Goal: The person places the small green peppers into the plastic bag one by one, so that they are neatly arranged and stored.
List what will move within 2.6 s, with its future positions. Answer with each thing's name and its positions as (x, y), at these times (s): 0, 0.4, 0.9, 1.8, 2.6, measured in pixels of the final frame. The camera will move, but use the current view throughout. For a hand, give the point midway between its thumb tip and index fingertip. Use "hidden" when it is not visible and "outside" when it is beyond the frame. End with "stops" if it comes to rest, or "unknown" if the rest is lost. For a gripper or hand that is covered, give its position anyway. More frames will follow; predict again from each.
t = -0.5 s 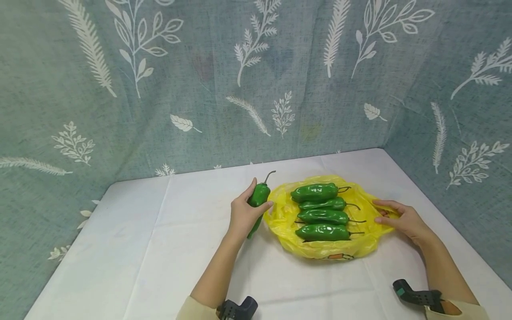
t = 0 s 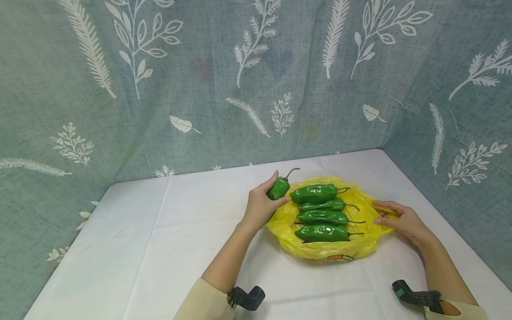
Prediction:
small green pepper: (274, 196) (290, 190) (307, 190) (324, 198) (323, 205)
left hand: (274, 183) (293, 181) (310, 184) (326, 195) (324, 201)

